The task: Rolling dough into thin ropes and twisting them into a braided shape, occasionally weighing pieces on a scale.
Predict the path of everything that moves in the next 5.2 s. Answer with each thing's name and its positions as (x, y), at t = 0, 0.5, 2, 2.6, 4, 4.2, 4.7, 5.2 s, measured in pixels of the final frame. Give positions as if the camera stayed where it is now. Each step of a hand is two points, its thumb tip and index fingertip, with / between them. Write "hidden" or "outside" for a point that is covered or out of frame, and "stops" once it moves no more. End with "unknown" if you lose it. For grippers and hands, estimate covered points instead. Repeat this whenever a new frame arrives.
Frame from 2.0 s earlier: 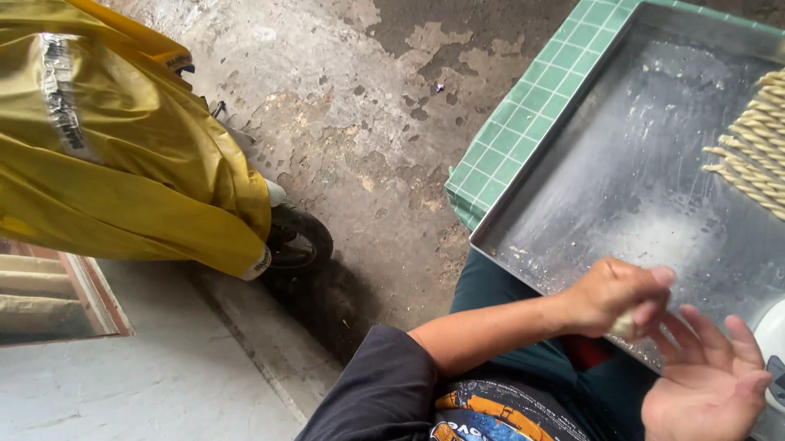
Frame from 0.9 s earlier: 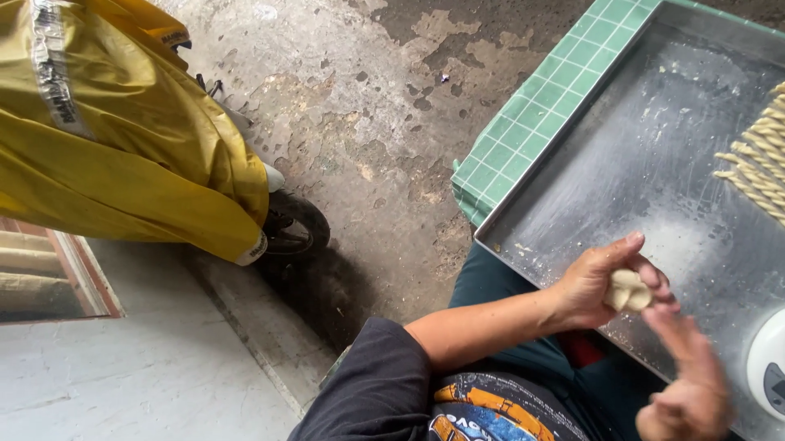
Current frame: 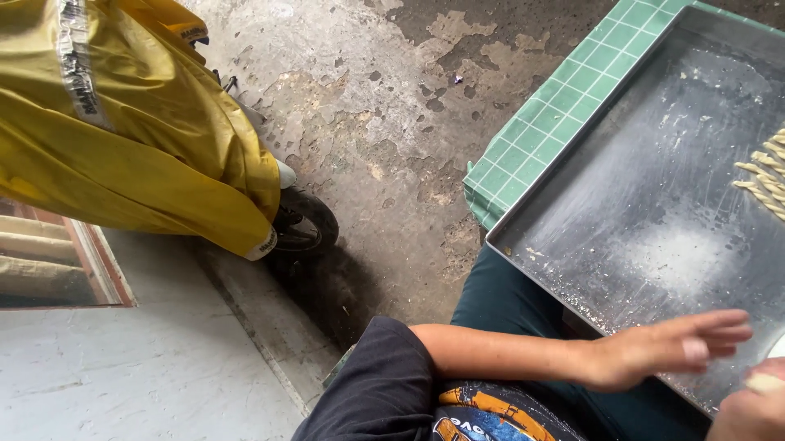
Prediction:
palm-sized lump of dough: (763, 383) (616, 310) hidden (754, 369) (718, 327) (627, 279) (679, 284) (691, 311)
left hand: (697, 356)/(741, 325) (651, 248)/(628, 305) (702, 345)/(708, 331) (651, 308)/(702, 319) (650, 291)/(688, 275) (616, 230)/(658, 236) (636, 238)/(676, 245) (668, 337)/(698, 294)
right hand: (760, 377)/(749, 378) (776, 410)/(753, 344) (762, 361)/(715, 309) (708, 345)/(719, 339) (667, 327)/(673, 306) (633, 370)/(637, 292) (674, 325)/(713, 308) (674, 325)/(692, 319)

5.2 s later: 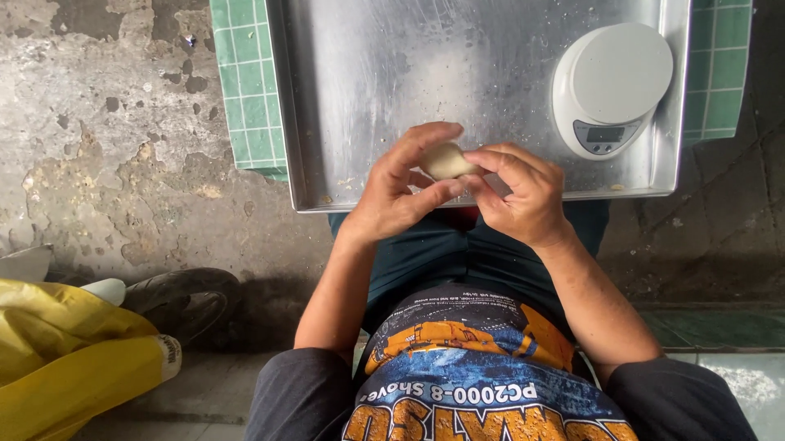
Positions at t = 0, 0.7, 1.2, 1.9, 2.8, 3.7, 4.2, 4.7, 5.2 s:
palm-sized lump of dough: (445, 162) (364, 148) (359, 136) (349, 133) (349, 133) (346, 132) (338, 130) stops
small piece of dough: hidden (636, 94) (608, 75) (506, 149) (501, 179) (603, 95) (523, 106) (441, 117) (452, 132)
left hand: (459, 186)/(451, 131) (366, 155)/(367, 140) (365, 131)/(358, 111) (501, 160)/(499, 135) (483, 159)/(492, 158) (349, 142)/(357, 126) (448, 138)/(446, 103) (436, 125)/(437, 118) (458, 148)/(450, 124)
right hand: (458, 170)/(464, 155) (625, 95)/(644, 67) (658, 60)/(665, 41) (516, 158)/(531, 140) (497, 170)/(502, 159) (599, 99)/(612, 87) (452, 111)/(448, 101) (443, 125)/(442, 112) (461, 127)/(455, 124)

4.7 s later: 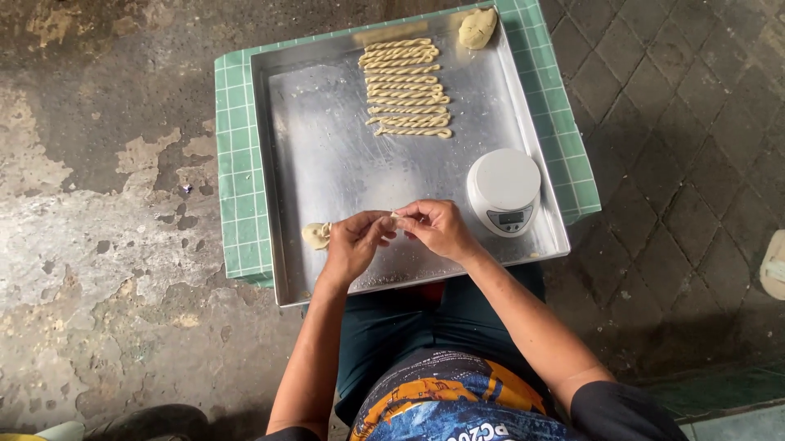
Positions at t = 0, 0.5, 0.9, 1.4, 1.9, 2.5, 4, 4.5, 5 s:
small piece of dough: (396, 217) (405, 226) (403, 231) (401, 237) (397, 233) hidden hidden hidden (412, 232)
left hand: (392, 221)/(392, 217) (409, 233)/(400, 217) (411, 236)/(411, 220) (412, 244)/(407, 225) (396, 239)/(393, 229) (402, 238)/(403, 225) (407, 236)/(407, 221) stops
right hand: (397, 221)/(395, 211) (409, 220)/(405, 219) (409, 226)/(406, 231) (405, 225)/(397, 234) (394, 234)/(391, 234) (396, 230)/(395, 226) (407, 224)/(401, 220) (406, 228)/(409, 224) (407, 225)/(404, 228)

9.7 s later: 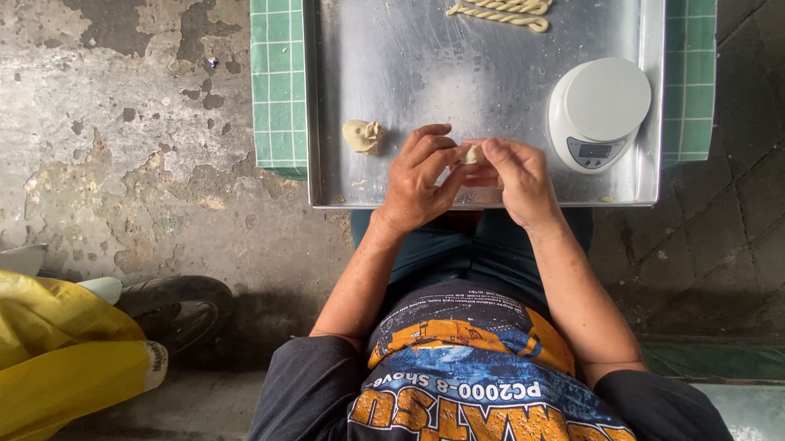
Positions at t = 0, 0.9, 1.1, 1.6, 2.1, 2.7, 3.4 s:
left hand: (474, 160)/(469, 147) (474, 165)/(469, 137) (478, 167)/(476, 145) (467, 173)/(466, 147) (461, 162)/(472, 139) (465, 154)/(468, 123) (466, 159)/(476, 146)
right hand: (477, 148)/(461, 147) (477, 156)/(475, 150) (474, 159)/(475, 158) (464, 160)/(476, 146) (472, 160)/(472, 150) (476, 160)/(478, 147) (476, 151)/(468, 147)

